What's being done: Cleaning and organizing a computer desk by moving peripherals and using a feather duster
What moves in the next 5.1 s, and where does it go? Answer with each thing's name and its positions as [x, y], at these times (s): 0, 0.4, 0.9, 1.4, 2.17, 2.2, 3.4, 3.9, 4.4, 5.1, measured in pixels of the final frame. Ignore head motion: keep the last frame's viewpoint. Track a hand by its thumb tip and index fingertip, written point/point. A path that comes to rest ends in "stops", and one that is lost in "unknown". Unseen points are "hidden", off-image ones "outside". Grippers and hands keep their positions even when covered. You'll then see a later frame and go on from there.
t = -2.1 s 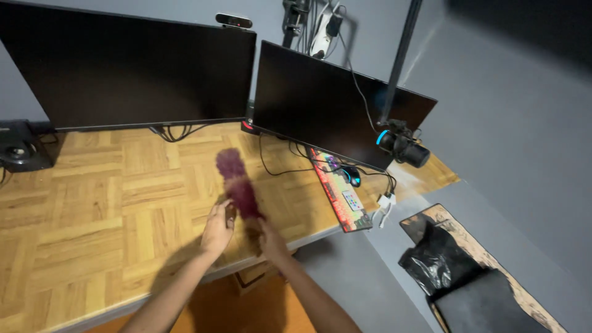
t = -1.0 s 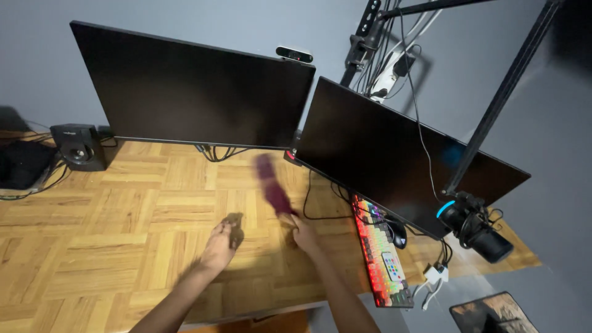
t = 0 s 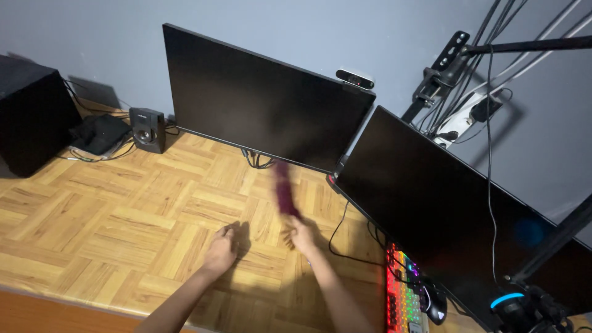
maroon feather duster with blue handle: [286, 199] [279, 203] [257, 210] [252, 218] [269, 262] [289, 264] [116, 283] [46, 304] [220, 230] [306, 201]
left hand: [233, 241]/[237, 224] [236, 245]/[238, 227] [240, 252]/[237, 233] [216, 269]/[215, 249] [230, 310]/[234, 293] [234, 317]/[238, 296] [147, 304]/[152, 300] [114, 298]/[117, 293] [162, 278]/[151, 263] [202, 254]/[195, 238]
right hand: [288, 215]/[282, 225] [292, 241]/[288, 223] [279, 254]/[271, 238] [257, 245]/[256, 250] outside/[276, 325] outside/[293, 322] outside/[158, 322] outside [229, 284]/[218, 261] [299, 233]/[306, 219]

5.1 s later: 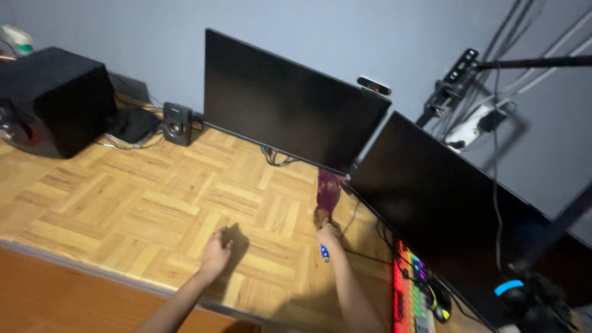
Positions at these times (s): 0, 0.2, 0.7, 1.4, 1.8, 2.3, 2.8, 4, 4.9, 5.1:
maroon feather duster with blue handle: [327, 199] [285, 198] [252, 187] [244, 157] [240, 155] [228, 157] [188, 169] [169, 177] [69, 231] [136, 210]
small black speaker: [178, 124] [178, 124] [178, 124] [178, 124] [178, 124] [178, 118] [167, 99] [188, 132] stops
left hand: [231, 240]/[226, 225] [221, 231]/[222, 216] [204, 198]/[204, 183] [175, 167]/[172, 158] [178, 148]/[163, 134] [189, 128]/[159, 108] [178, 106]/[150, 88] [155, 172]/[144, 157] [88, 251]/[75, 236] [67, 272]/[53, 256]
right hand: [320, 227]/[326, 216] [278, 225]/[284, 222] [256, 217]/[261, 202] [242, 172]/[245, 175] [244, 180]/[246, 161] [234, 181]/[237, 170] [205, 183]/[204, 177] [191, 211]/[182, 196] [103, 272]/[91, 252] [137, 249]/[143, 232]

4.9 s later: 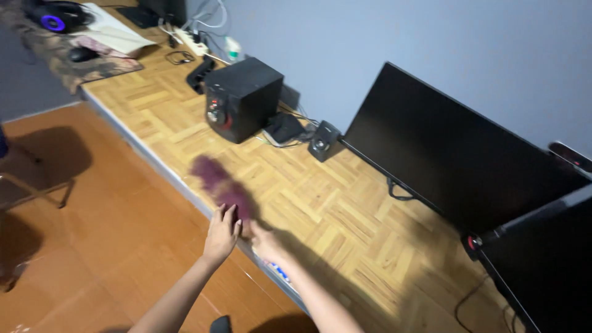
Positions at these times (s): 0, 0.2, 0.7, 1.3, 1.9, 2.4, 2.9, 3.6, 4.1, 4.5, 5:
maroon feather duster with blue handle: [232, 200] [277, 200] [221, 191] [193, 168] [119, 148] [170, 120] [179, 104] [157, 85] [159, 78] stops
black mounting bracket with knobs: [199, 75] [199, 75] [199, 75] [199, 75] [199, 75] [199, 75] [199, 75] [199, 75] [215, 80] [221, 82] [209, 75]
small black USB stick: hidden hidden hidden hidden hidden hidden hidden [204, 105] [215, 102] [224, 101] [222, 103]
left hand: [240, 220]/[235, 205] [224, 231]/[219, 215] [207, 210]/[203, 196] [179, 199]/[175, 187] [156, 181]/[150, 168] [145, 157]/[141, 146] [153, 117]/[150, 106] [188, 95]/[194, 89] [218, 94]/[212, 87] [223, 97]/[216, 91] [207, 88]/[205, 81]
right hand: [251, 244]/[246, 223] [277, 234]/[281, 221] [230, 232]/[231, 211] [194, 205]/[204, 191] [150, 195]/[148, 168] [174, 159]/[181, 141] [176, 141]/[187, 128] [180, 107]/[188, 109] [210, 102]/[220, 96] [224, 106]/[229, 105] [223, 107]/[230, 108]

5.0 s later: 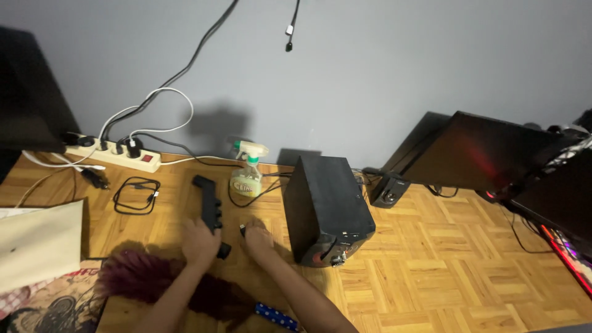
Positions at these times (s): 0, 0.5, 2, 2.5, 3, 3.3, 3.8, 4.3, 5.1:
maroon feather duster with blue handle: [200, 292] [200, 292] [200, 292] [187, 300] [285, 273] [250, 313] [211, 279] [250, 252] [273, 198]
black mounting bracket with knobs: [210, 211] [237, 227] [297, 257] [278, 261] [264, 268] [250, 278] [252, 284] [272, 268] [271, 257]
small black USB stick: [243, 229] hidden [355, 209] stops
spray bottle with green and white nozzle: [247, 171] [247, 171] [247, 171] [247, 171] [247, 171] [247, 171] [247, 171] [247, 171] [255, 161]
left hand: [215, 229]/[199, 220] [238, 243]/[223, 234] [288, 265]/[273, 259] [264, 260]/[248, 253] [260, 257]/[242, 240] [257, 268]/[242, 254] [268, 274]/[253, 263] [282, 280]/[269, 264] [262, 180]/[239, 153]
right hand: [248, 234]/[249, 226] [247, 233]/[254, 223] [336, 229]/[327, 227] [241, 316]/[241, 308] [283, 318]/[289, 289] [258, 327]/outside outside [235, 304]/[226, 307] [268, 232]/[265, 228]

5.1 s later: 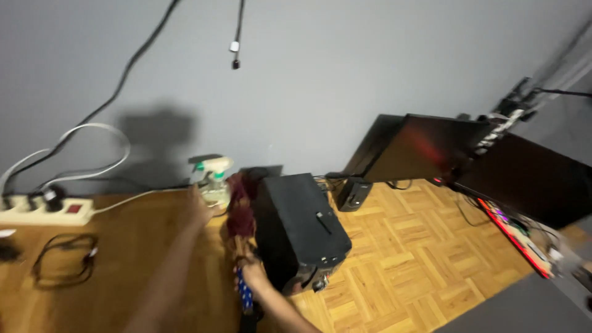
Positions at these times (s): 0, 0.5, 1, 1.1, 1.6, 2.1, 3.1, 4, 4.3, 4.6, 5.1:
maroon feather duster with blue handle: [240, 227] [242, 227] [236, 238] [209, 244] [213, 236] [192, 287] [201, 244] [162, 296] [153, 292] [142, 300] [139, 297]
spray bottle with green and white nozzle: [214, 187] [217, 192] [177, 211] [175, 215] [156, 241] [156, 241] [240, 257] [248, 265] stops
coiled black USB cable: [66, 260] [66, 260] [66, 260] [66, 260] [66, 260] [66, 260] [66, 260] [66, 260] [66, 260] [58, 292] [63, 298]
left hand: [224, 206]/[194, 181] [225, 205]/[215, 189] [186, 230]/[177, 216] [187, 233]/[173, 219] [173, 259]/[152, 243] [164, 257]/[153, 239] [246, 275]/[231, 239] outside/[101, 327] [93, 323]/[94, 295] [97, 298]/[92, 278] [99, 306]/[115, 293]
right hand: [240, 262]/[236, 258] [239, 256]/[237, 259] [220, 279]/[234, 255] [208, 286]/[207, 270] [214, 267]/[211, 265] [203, 332]/[196, 305] [209, 300]/[209, 281] [189, 332]/[168, 307] [180, 331]/[170, 303] outside/[168, 309] [159, 328]/[160, 303]

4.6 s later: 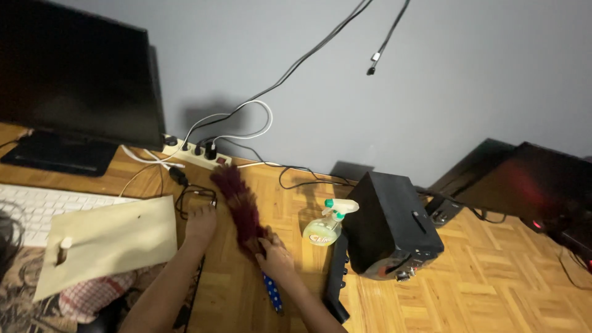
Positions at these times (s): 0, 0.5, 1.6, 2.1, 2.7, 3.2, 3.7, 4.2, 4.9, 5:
coiled black USB cable: [196, 201] [202, 206] [218, 258] [215, 253] [179, 234] [210, 202] [250, 236] [239, 300] [245, 290] [248, 296]
flat cream bag: [111, 241] [111, 241] [111, 241] [111, 241] [111, 241] [157, 218] [204, 236] [205, 231] [210, 232] [214, 232]
small vial with white cap: [64, 250] [64, 250] [64, 250] [64, 250] [74, 243] hidden hidden hidden [221, 239] [216, 232]
left hand: [211, 217]/[210, 203] [211, 223]/[221, 218] [206, 236]/[211, 229] [172, 262]/[169, 255] [75, 253]/[71, 254] [118, 239]/[112, 234] [217, 278]/[211, 284] [202, 270]/[204, 263] [222, 248]/[224, 235] [222, 233]/[220, 224]
right hand: [257, 255]/[260, 238] [253, 248]/[255, 232] [225, 242]/[230, 233] [220, 246]/[219, 253] [188, 229]/[186, 241] [218, 202]/[212, 206] [264, 225]/[257, 227] [221, 281]/[215, 276] [244, 261]/[244, 261] [248, 265]/[249, 264]

